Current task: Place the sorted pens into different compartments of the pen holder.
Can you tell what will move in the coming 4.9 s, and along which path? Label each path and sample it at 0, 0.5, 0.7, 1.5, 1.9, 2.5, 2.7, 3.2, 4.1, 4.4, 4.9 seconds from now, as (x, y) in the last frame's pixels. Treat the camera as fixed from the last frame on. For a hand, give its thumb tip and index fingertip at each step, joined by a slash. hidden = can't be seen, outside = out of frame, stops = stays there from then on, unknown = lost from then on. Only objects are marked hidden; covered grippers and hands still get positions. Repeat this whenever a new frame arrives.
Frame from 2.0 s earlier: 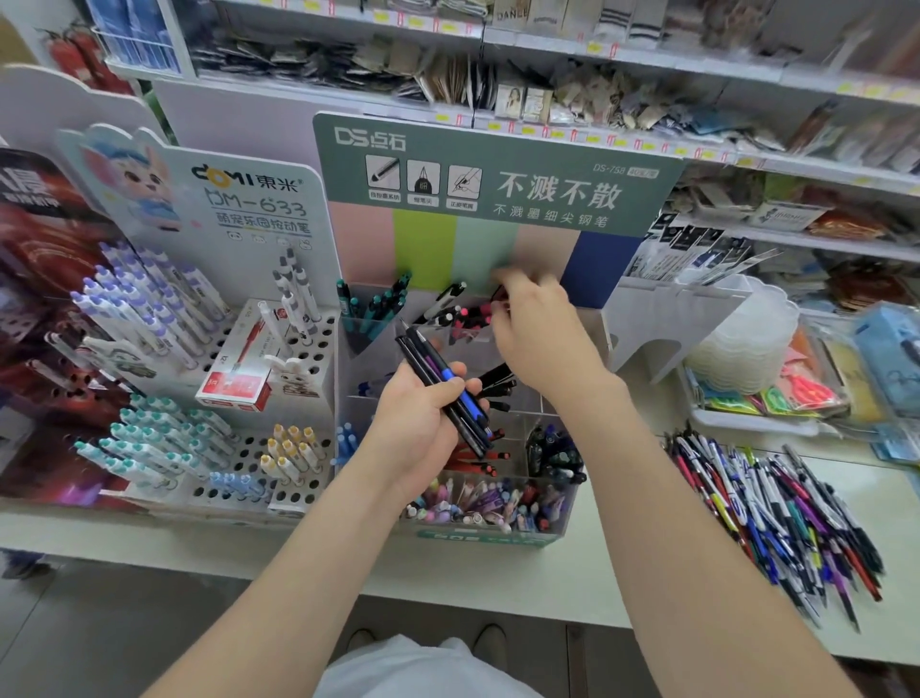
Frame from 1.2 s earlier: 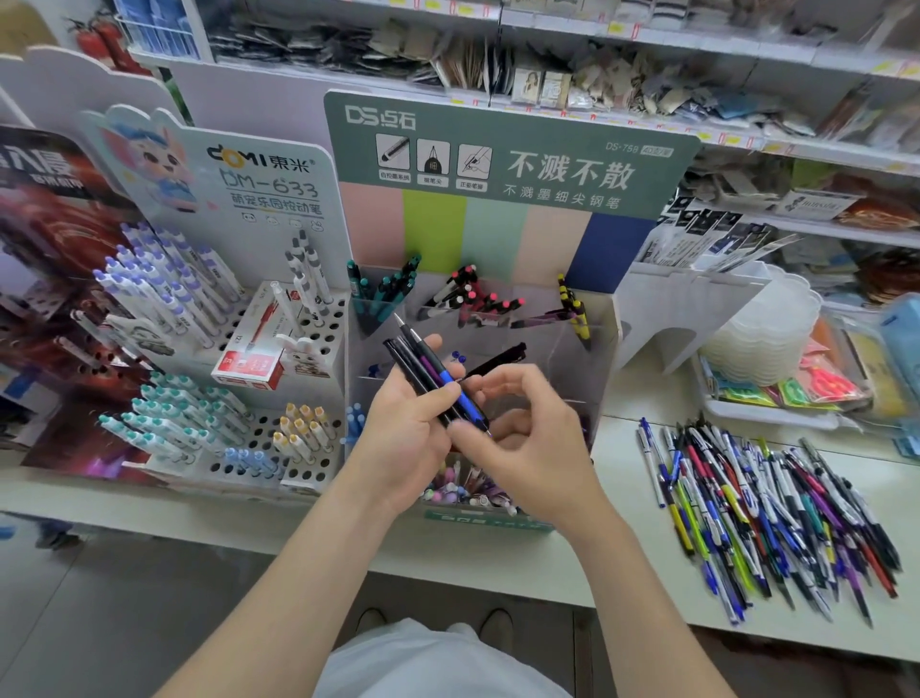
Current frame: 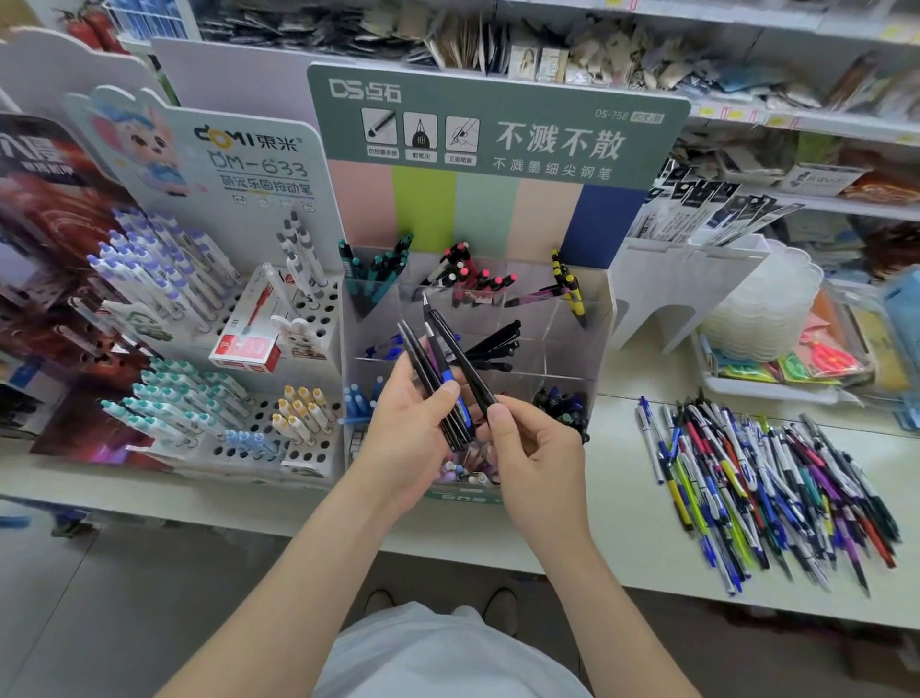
bunch of black pens: (431, 381) (431, 376) (436, 376) (446, 364) (456, 366) (472, 354) (476, 355) (517, 361) (479, 349) stops
slim black pen: (463, 363) (501, 347) (568, 373) hidden hidden hidden hidden hidden hidden hidden hidden
blue pen with black grip: (457, 403) (451, 402) (453, 402) hidden hidden hidden hidden (445, 380) (441, 392) (440, 386) (461, 361)
purple pen with black grip: hidden hidden hidden (432, 354) (433, 356) (448, 353) (458, 357) (426, 352) (424, 362) (423, 359) (413, 358)
left hand: (452, 384)/(456, 353) (444, 381)/(441, 344) (448, 386)/(449, 352) (462, 389)/(468, 362) (468, 375)/(461, 354) (468, 387)/(474, 341) (478, 384)/(474, 342) (445, 370)/(449, 346) (436, 384)/(443, 352) (431, 380)/(444, 357) (427, 374)/(438, 364)
right hand: (500, 409)/(481, 401) (533, 388)/(541, 368) (579, 363)/(564, 350) (474, 403)/(465, 351) (457, 427)/(478, 353) (490, 405)/(494, 349) (487, 426)/(494, 358) (546, 409)/(554, 348) (513, 385)/(527, 324) (509, 385)/(501, 319) (493, 365)/(482, 356)

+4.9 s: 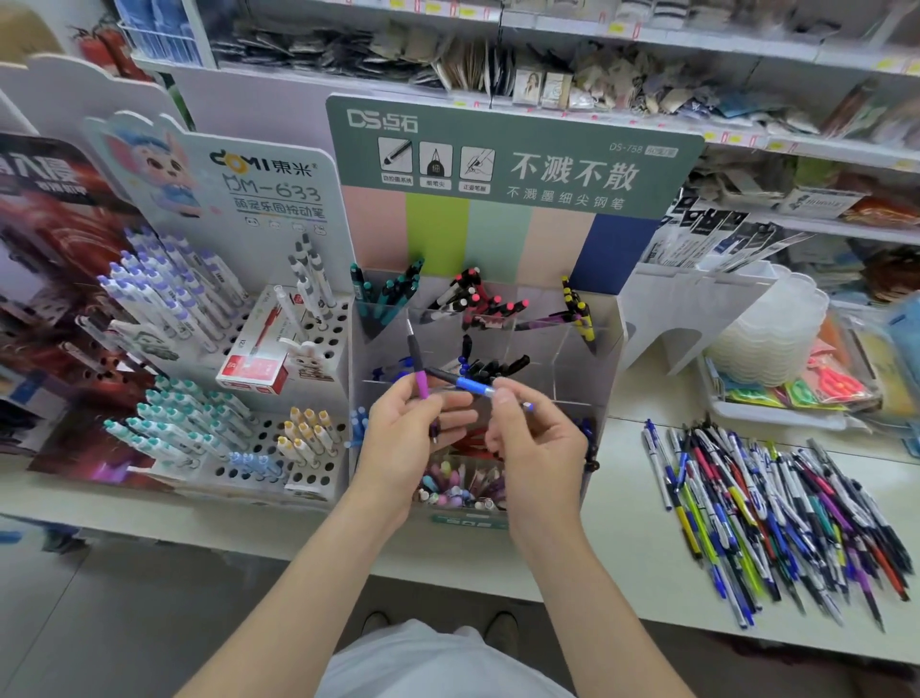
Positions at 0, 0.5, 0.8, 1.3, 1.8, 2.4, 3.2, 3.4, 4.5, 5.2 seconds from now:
blue pen with black grip: (471, 386) (418, 361) (498, 339) (581, 404) stops
purple pen with black grip: (421, 381) (362, 399) (388, 391) (460, 396) (474, 391) (528, 331) stops
left hand: (437, 400)/(448, 389) (361, 421)/(377, 395) (387, 413)/(405, 391) (465, 409)/(480, 395) (478, 406)/(485, 399) (487, 441)/(515, 437) (675, 507)/(677, 494) (672, 488)/(687, 468) (634, 491)/(615, 487) (635, 503)/(595, 500)
right hand: (505, 393)/(495, 384) (427, 365)/(416, 354) (531, 326)/(514, 329) (580, 415)/(604, 377) (515, 405)/(508, 389) (603, 366)/(595, 343) (708, 560)/(722, 547) (698, 599)/(711, 582) (677, 578)/(699, 552) (675, 514)/(690, 500)

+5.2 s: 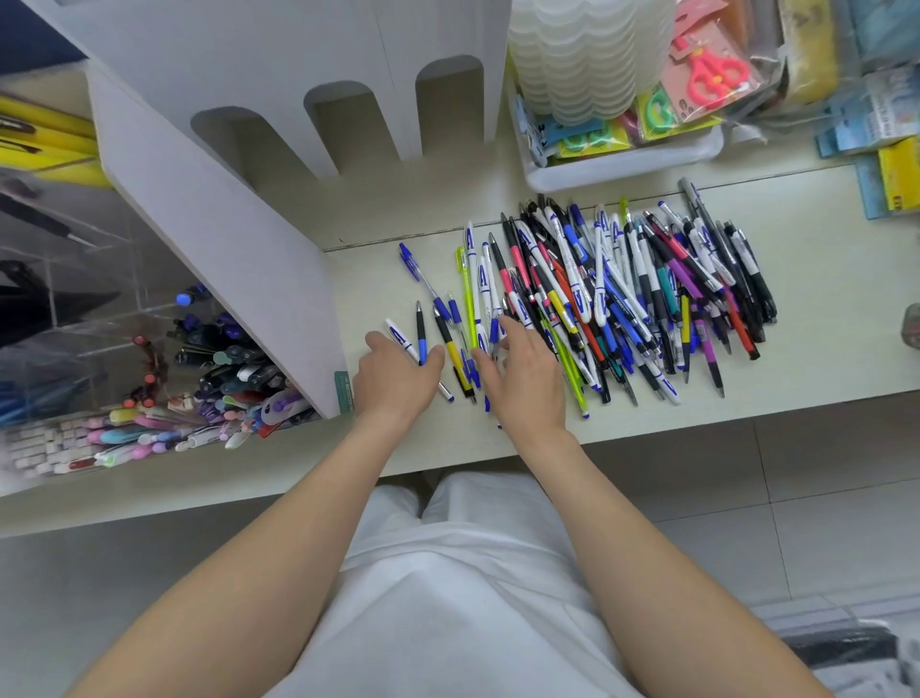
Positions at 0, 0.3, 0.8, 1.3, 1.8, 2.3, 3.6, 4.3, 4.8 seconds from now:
yellow pen with black grip: (456, 360) (465, 365) (436, 346) (439, 310) (446, 327) (453, 345) hidden hidden (426, 417)
lime green pen: (467, 295) (467, 295) (467, 295) (467, 295) (430, 284) (447, 324) (410, 330) (447, 383) (447, 383)
bunch of white and blue pens: (480, 288) (480, 288) (480, 288) (474, 266) (454, 287) (467, 317) (433, 332) (411, 355) (398, 380)
left hand: (437, 346)/(393, 356) (456, 341)/(402, 335) (427, 306)/(397, 299) (407, 303)/(419, 258) (422, 308)/(440, 236) (418, 325)/(452, 279) (404, 390)/(400, 378) (462, 327)/(457, 337) (422, 320)/(407, 313)
right hand: (477, 351)/(501, 323) (499, 375)/(502, 340) (485, 338)/(488, 305) (433, 364)/(497, 289) (457, 370)/(482, 313) (490, 387)/(493, 343) (469, 334)/(472, 328) (448, 396)/(454, 312) (531, 393)/(534, 387)

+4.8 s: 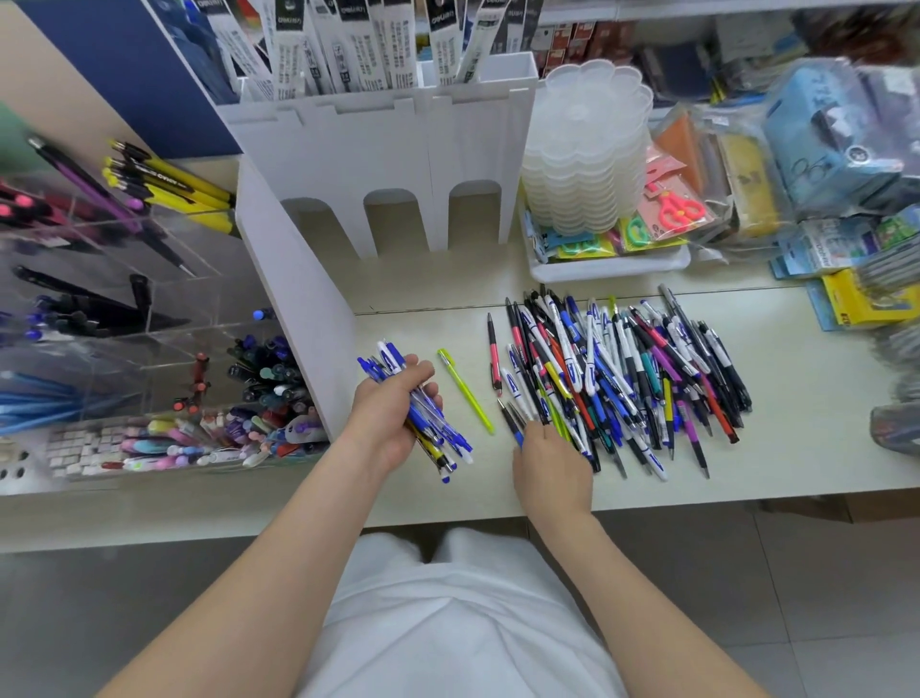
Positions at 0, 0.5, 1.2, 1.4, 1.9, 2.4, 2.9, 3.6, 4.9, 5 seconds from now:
yellow pen with black grip: (430, 448) (412, 482) (413, 446) (392, 424) (168, 473) outside hidden hidden hidden hidden
lime green pen: (466, 390) (438, 393) (348, 379) (305, 338) outside hidden hidden outside outside outside
clear pen with blue cap: hidden hidden hidden hidden (144, 298) (100, 360) (91, 464) outside outside outside
pair of blue and black pens: hidden hidden (431, 423) (413, 399) (183, 424) (17, 487) (4, 486) outside outside outside
bunch of white and blue pens: (414, 396) (403, 412) (397, 362) (362, 326) (130, 332) (49, 393) (34, 387) outside outside outside
left hand: (434, 371)/(422, 364) (431, 396)/(415, 394) (449, 333)/(427, 333) (399, 307)/(390, 295) (185, 358)/(162, 294) (68, 439)/(77, 438) (40, 437)/(80, 420) outside outside outside
right hand: (526, 456)/(530, 450) (478, 448)/(479, 434) (454, 399)/(447, 418) (452, 362)/(409, 379) (221, 410)/(164, 392) (54, 387)/(62, 338) (1, 291)/(22, 293) outside outside (7, 339)/outside

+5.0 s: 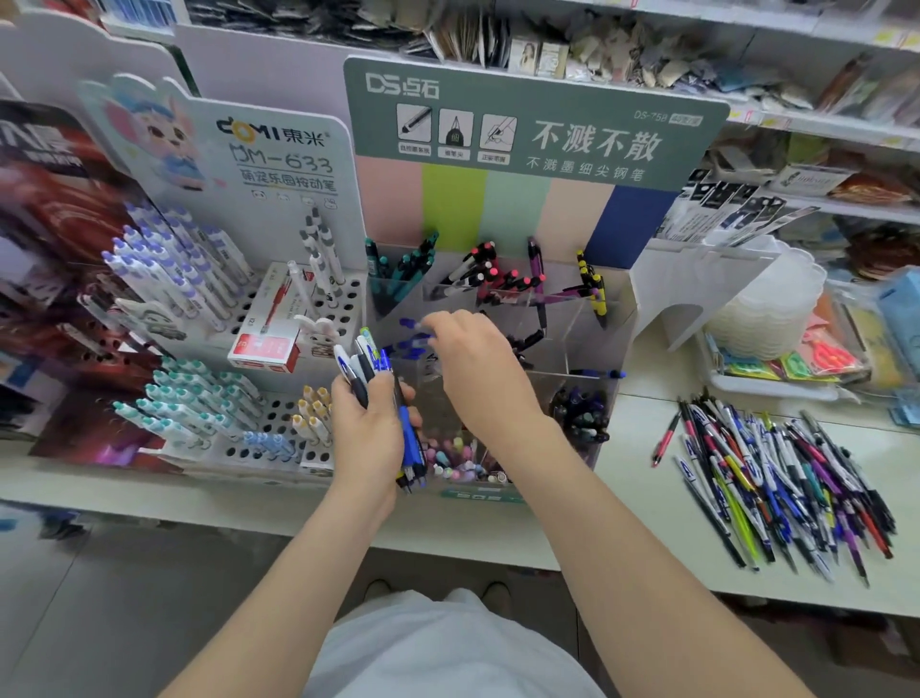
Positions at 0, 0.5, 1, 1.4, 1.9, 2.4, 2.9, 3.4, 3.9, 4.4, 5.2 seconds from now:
yellow pen with black grip: hidden (386, 459) (385, 458) (360, 463) (358, 444) (400, 447) (430, 434) (486, 390) (515, 409) (497, 429) (372, 480)
lime green pen: (368, 345) (365, 345) (375, 343) (380, 362) (347, 336) (385, 329) (411, 331) (523, 357) (557, 400) (535, 432) (447, 413)
clear pen with blue cap: (385, 371) (397, 390) (467, 352) (441, 303) (390, 325) stops
pair of blue and black pens: (408, 435) (403, 433) (408, 423) (387, 434) (377, 405) (403, 386) (443, 369) (595, 366) stops
bunch of white and blue pens: (365, 367) (364, 363) (374, 368) (366, 373) (344, 361) (383, 339) (406, 351) (500, 371) (531, 418) (510, 437) (394, 451)
left hand: (385, 371)/(386, 367) (388, 361)/(399, 372) (405, 369)/(402, 359) (385, 378)/(388, 353) (378, 359)/(376, 334) (385, 343)/(420, 347) (435, 360)/(440, 355) (515, 375)/(496, 302) (550, 394)/(552, 355) (531, 422)/(540, 393) (419, 431)/(417, 380)
right hand: (447, 358)/(433, 330) (415, 410)/(427, 409) (450, 406)/(449, 400) (417, 319)/(414, 314) (388, 426)/(400, 426) (400, 414)/(411, 393) (456, 396)/(435, 402) (614, 397)/(631, 359) (623, 374)/(620, 352) (550, 415)/(562, 425) (459, 429)/(446, 401)

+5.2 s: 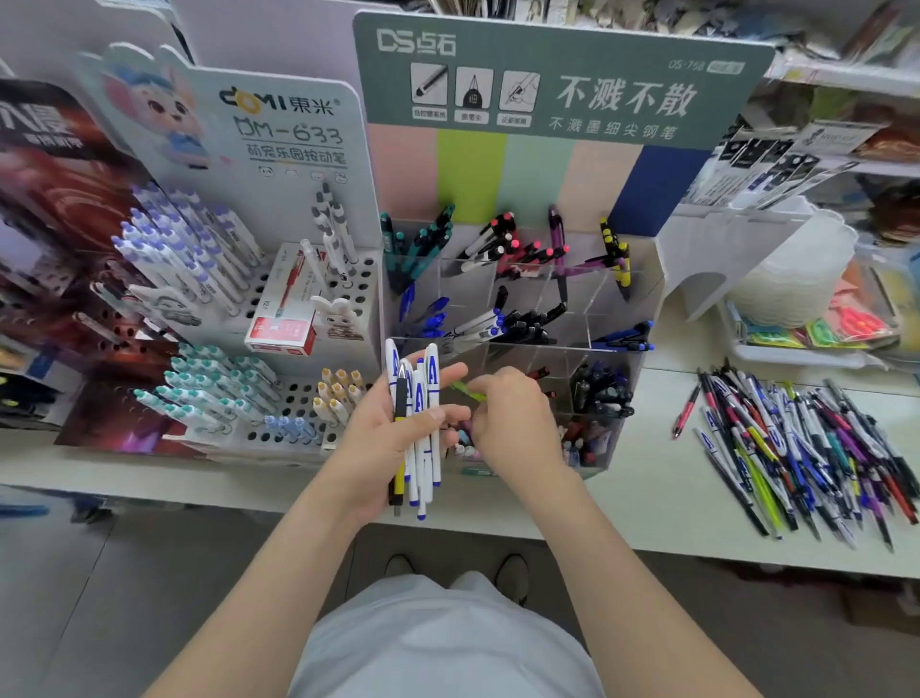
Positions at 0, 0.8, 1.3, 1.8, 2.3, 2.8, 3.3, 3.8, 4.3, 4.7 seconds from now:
yellow pen with black grip: (398, 461) (435, 432) (456, 408) (399, 379) (426, 397) (427, 358) (443, 379) (402, 349) (426, 372) (466, 347)
white pen with blue markings: (433, 403) (543, 361) (494, 379) (524, 294) (487, 299) (487, 299) (487, 299) hidden hidden hidden
bunch of white and blue pens: (418, 432) (450, 399) (484, 425) (416, 336) (443, 349) (461, 323) (467, 298) (484, 294) stops
left hand: (443, 411)/(438, 359) (460, 368)/(455, 337) (498, 391)/(491, 374) (414, 341)/(425, 336) (440, 337)/(467, 340) (448, 328)/(452, 314) (463, 317)/(475, 311) (418, 352)/(440, 321) (419, 319)/(440, 321) (462, 312)/(465, 305)
right hand: (481, 408)/(466, 380) (600, 364)/(587, 364) (503, 358)/(486, 366) (570, 263)/(556, 261) (467, 372)/(478, 384) (462, 381)/(441, 381) (489, 358)/(464, 334) (521, 311)/(517, 318) (493, 294)/(490, 296) (491, 374)/(494, 357)

